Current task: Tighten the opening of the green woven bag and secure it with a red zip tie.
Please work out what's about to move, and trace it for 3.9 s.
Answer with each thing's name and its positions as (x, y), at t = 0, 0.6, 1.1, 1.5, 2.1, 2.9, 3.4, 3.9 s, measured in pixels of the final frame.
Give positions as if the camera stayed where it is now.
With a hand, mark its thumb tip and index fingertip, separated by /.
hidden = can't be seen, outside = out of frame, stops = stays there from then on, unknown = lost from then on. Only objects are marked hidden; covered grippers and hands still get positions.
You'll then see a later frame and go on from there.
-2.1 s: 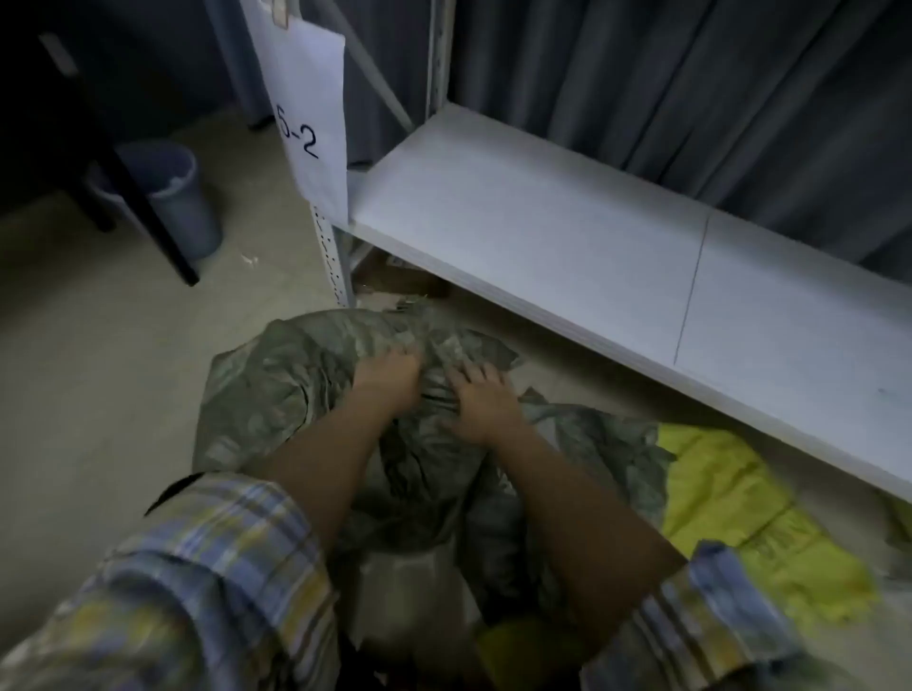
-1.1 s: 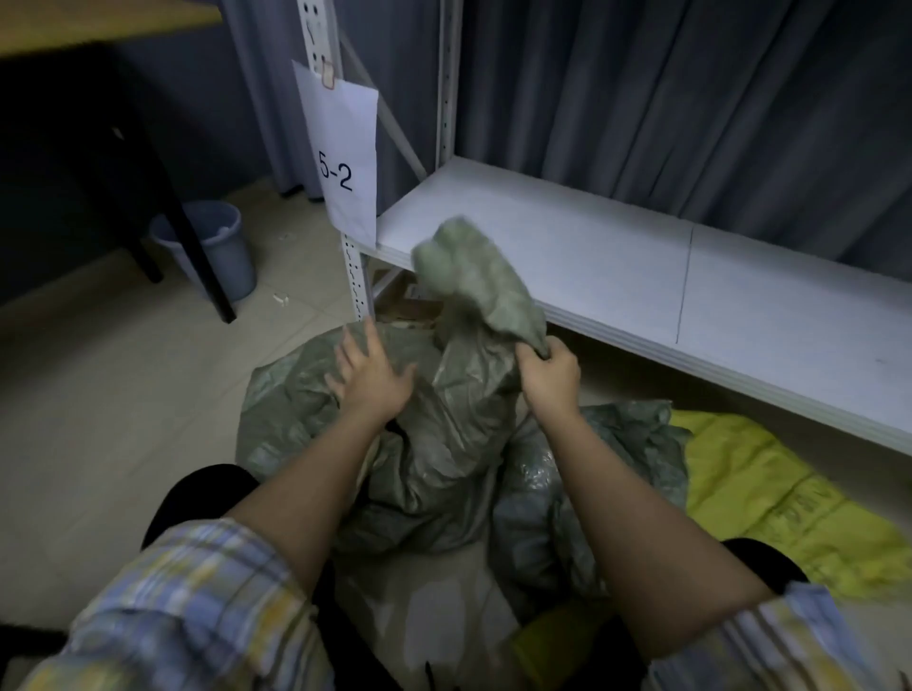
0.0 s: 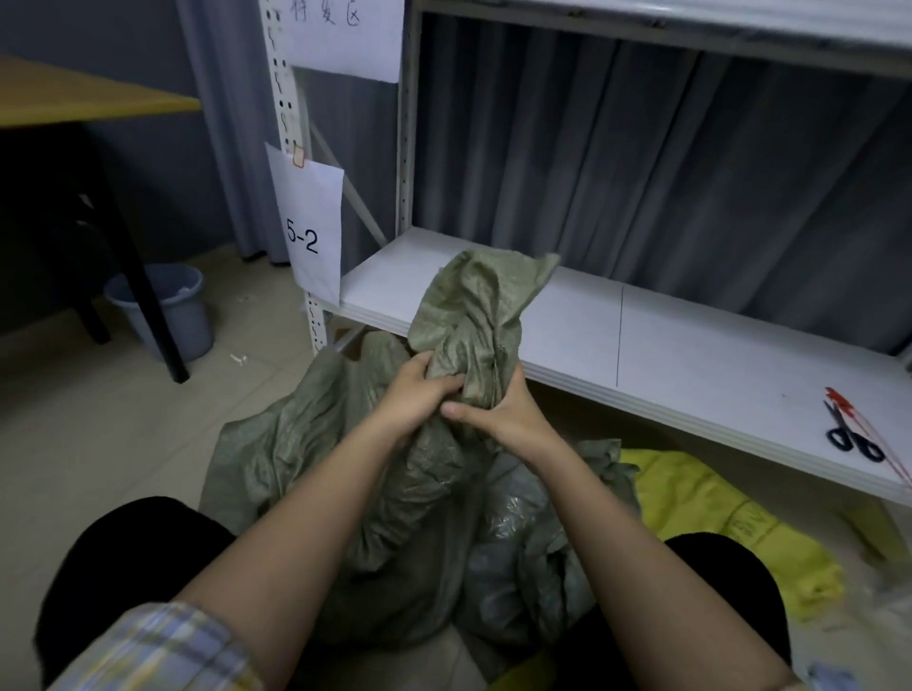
green woven bag: (413, 484) (384, 467) (407, 467) (422, 436) (439, 417) (425, 437) (431, 420) (446, 420)
left hand: (460, 379)/(458, 357) (372, 379)/(318, 360) (407, 361)/(403, 367) (429, 271)/(449, 287) (421, 238)/(416, 233) (428, 239)/(452, 257) (433, 234)/(418, 251) (489, 276)/(482, 269)
right hand: (439, 410)/(485, 351) (490, 368)/(490, 366) (517, 348)/(522, 346) (508, 335)/(518, 334) (527, 220)/(535, 236) (458, 336)/(442, 344) (498, 301)/(502, 290) (478, 284)/(480, 273)

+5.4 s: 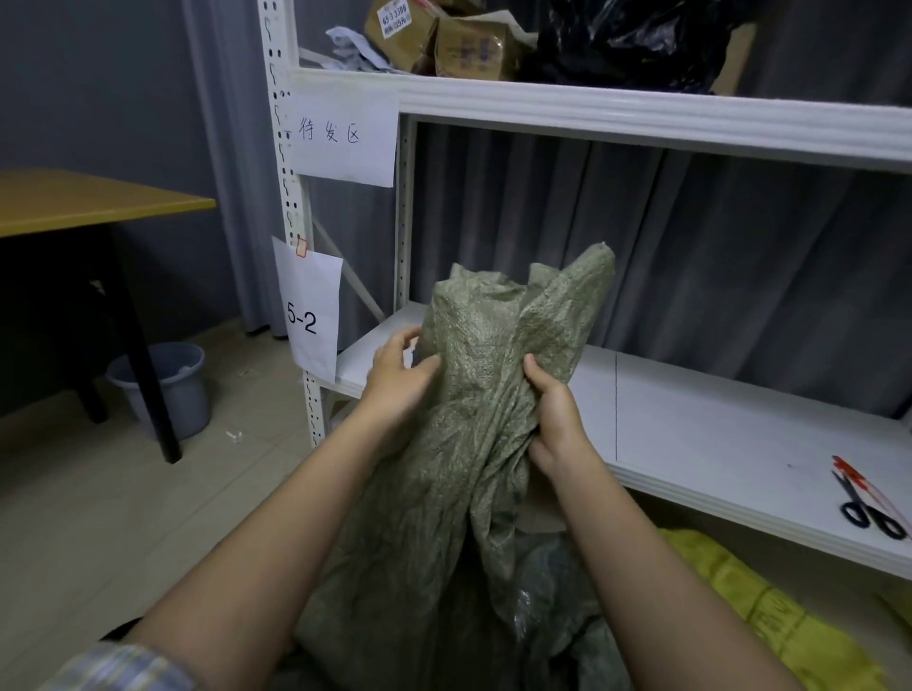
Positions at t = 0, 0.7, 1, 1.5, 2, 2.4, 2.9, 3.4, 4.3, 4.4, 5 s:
green woven bag: (435, 506) (442, 482) (437, 463) (419, 431) (417, 455) (435, 459) (436, 463) (431, 486) (412, 544) (400, 551) (391, 559)
left hand: (443, 350)/(429, 333) (438, 319)/(425, 305) (436, 265)/(438, 256) (453, 177)/(471, 182) (473, 334)/(398, 283) (495, 372)/(438, 300) (463, 355)/(447, 312) (461, 387)/(468, 363) (438, 394)/(427, 364) (428, 391)/(430, 364) (415, 392)/(428, 362)
right hand: (517, 355)/(496, 360) (515, 345)/(546, 346) (499, 305)/(536, 324) (433, 271)/(441, 275) (450, 266)/(468, 278) (427, 254)/(454, 272) (472, 268)/(515, 269) (484, 386)/(455, 323) (491, 373)/(486, 356) (505, 398)/(500, 367) (425, 431)/(433, 321)

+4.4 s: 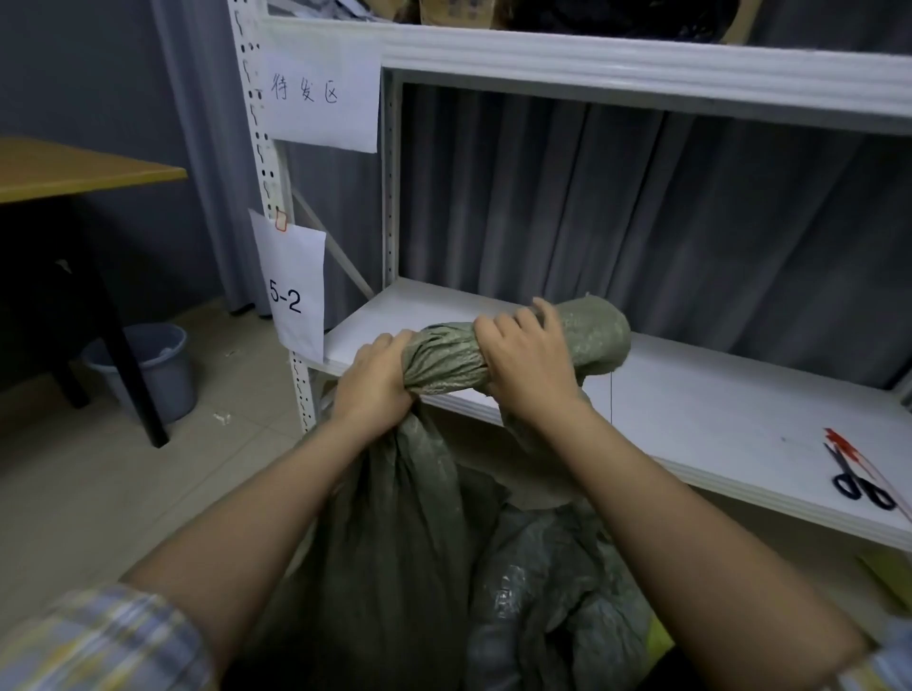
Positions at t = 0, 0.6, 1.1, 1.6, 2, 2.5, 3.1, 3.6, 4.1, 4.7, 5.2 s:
green woven bag: (392, 541) (383, 551) (384, 559) (396, 550) (396, 557) (398, 559) (395, 565) (393, 568) (392, 560) (390, 567) (390, 594)
left hand: (418, 374)/(421, 345) (404, 375)/(417, 343) (442, 457)/(402, 352) (443, 424)/(432, 422) (442, 446)/(446, 425) (428, 416)/(417, 398) (432, 436)/(434, 404) (453, 479)/(414, 376) (432, 449)/(424, 418) (431, 458)/(415, 426) (428, 482)/(418, 412)
right hand: (499, 380)/(495, 347) (416, 416)/(422, 300) (464, 384)/(444, 364) (482, 389)/(452, 365) (467, 414)/(461, 341) (478, 436)/(487, 384) (446, 472)/(456, 355) (467, 400)/(475, 392) (457, 351)/(430, 354) (490, 438)/(475, 347) (447, 493)/(444, 450)

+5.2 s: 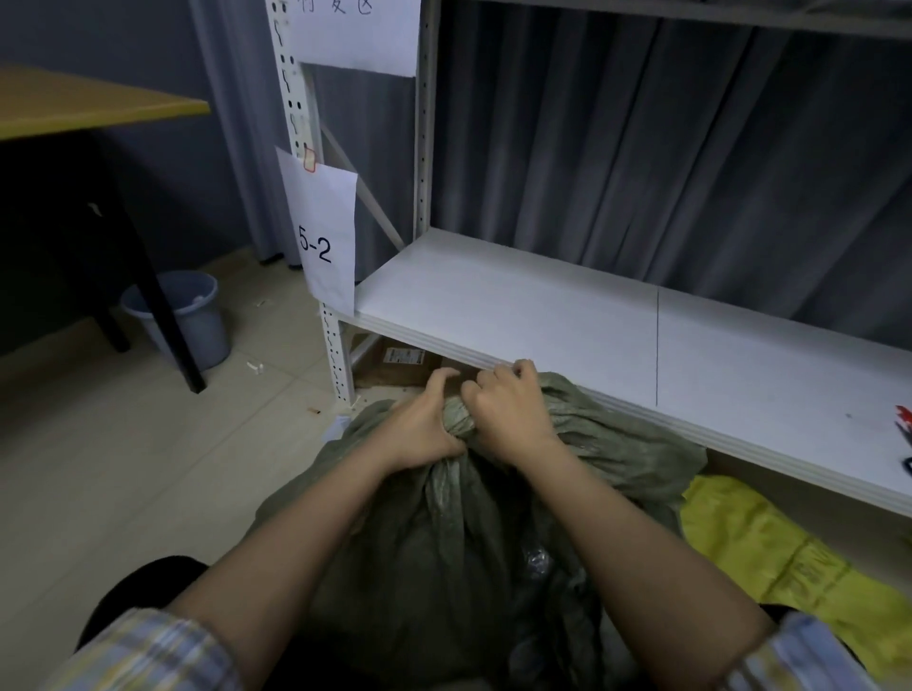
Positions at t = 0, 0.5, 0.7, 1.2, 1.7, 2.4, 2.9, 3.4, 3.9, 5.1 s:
green woven bag: (428, 556) (428, 554) (435, 548) (422, 553) (423, 554) (420, 548) (424, 545) (403, 550) (389, 542) (410, 544)
left hand: (468, 446)/(458, 372) (493, 456)/(421, 370) (457, 431)/(438, 389) (466, 455)/(467, 427) (456, 449)/(462, 425) (438, 435)/(443, 404) (425, 415)/(431, 389) (430, 420)/(432, 391) (419, 422)/(411, 377) (447, 430)/(441, 421)
right hand: (487, 458)/(485, 413) (478, 400)/(465, 384) (469, 409)/(460, 390) (509, 452)/(502, 417) (485, 458)/(486, 411) (466, 466)/(476, 431) (445, 497)/(480, 414) (374, 484)/(410, 432) (407, 438)/(420, 425) (413, 502)/(443, 444)

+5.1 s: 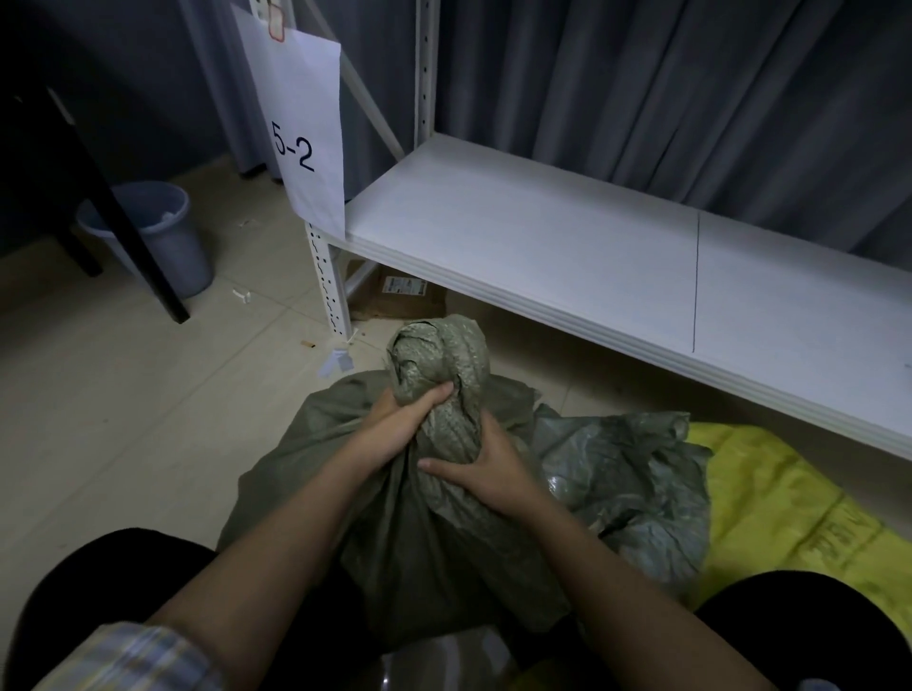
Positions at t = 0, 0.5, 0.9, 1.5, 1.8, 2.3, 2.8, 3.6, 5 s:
green woven bag: (413, 513) (405, 507) (411, 497) (409, 506) (407, 505) (417, 500) (439, 483) (655, 554) (792, 455)
left hand: (457, 385)/(450, 373) (477, 400)/(445, 368) (455, 378)/(435, 349) (477, 421)/(467, 385) (467, 412)/(454, 378) (468, 383)/(452, 344) (588, 315)/(571, 264) (854, 313)/(830, 278) outside/(895, 355)
right hand: (417, 466)/(451, 397) (430, 445)/(427, 419) (446, 424)/(466, 383) (469, 397)/(445, 393) (463, 416)/(442, 421) (423, 468)/(483, 384) (487, 381)/(530, 337) (711, 403)/(753, 333) outside

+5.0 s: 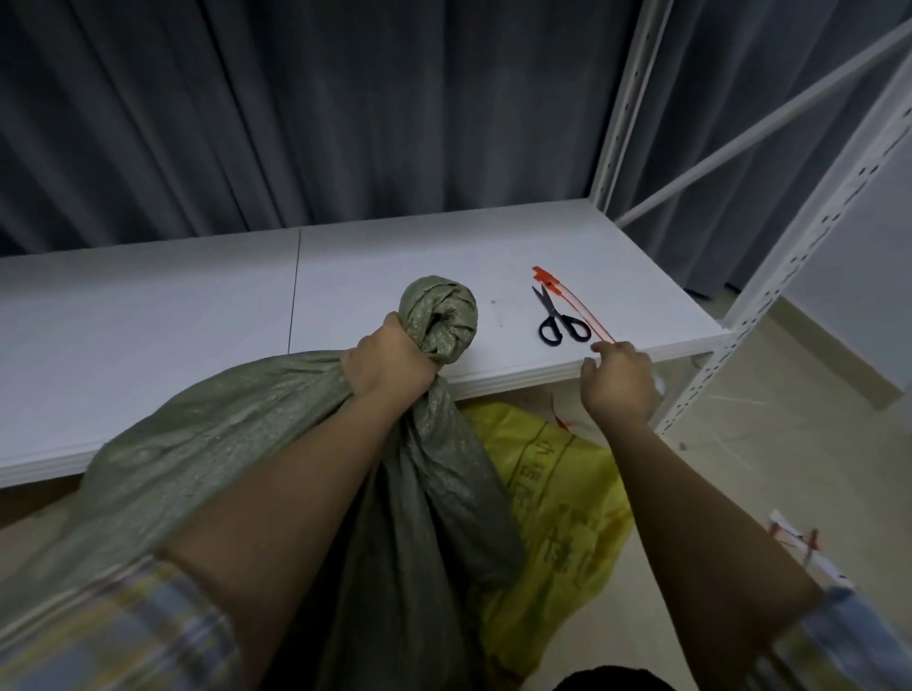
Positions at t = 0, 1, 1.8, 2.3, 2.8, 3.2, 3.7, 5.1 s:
green woven bag: (363, 492) (376, 489) outside outside outside outside outside outside
red zip tie: (579, 302) (577, 293) (244, 322) outside outside outside outside outside
left hand: (439, 346)/(410, 330) (421, 343)/(399, 322) (64, 441)/(35, 396) outside outside outside outside outside
right hand: (596, 357)/(599, 345) (617, 352)/(612, 341) (313, 409)/(304, 389) outside outside outside outside outside

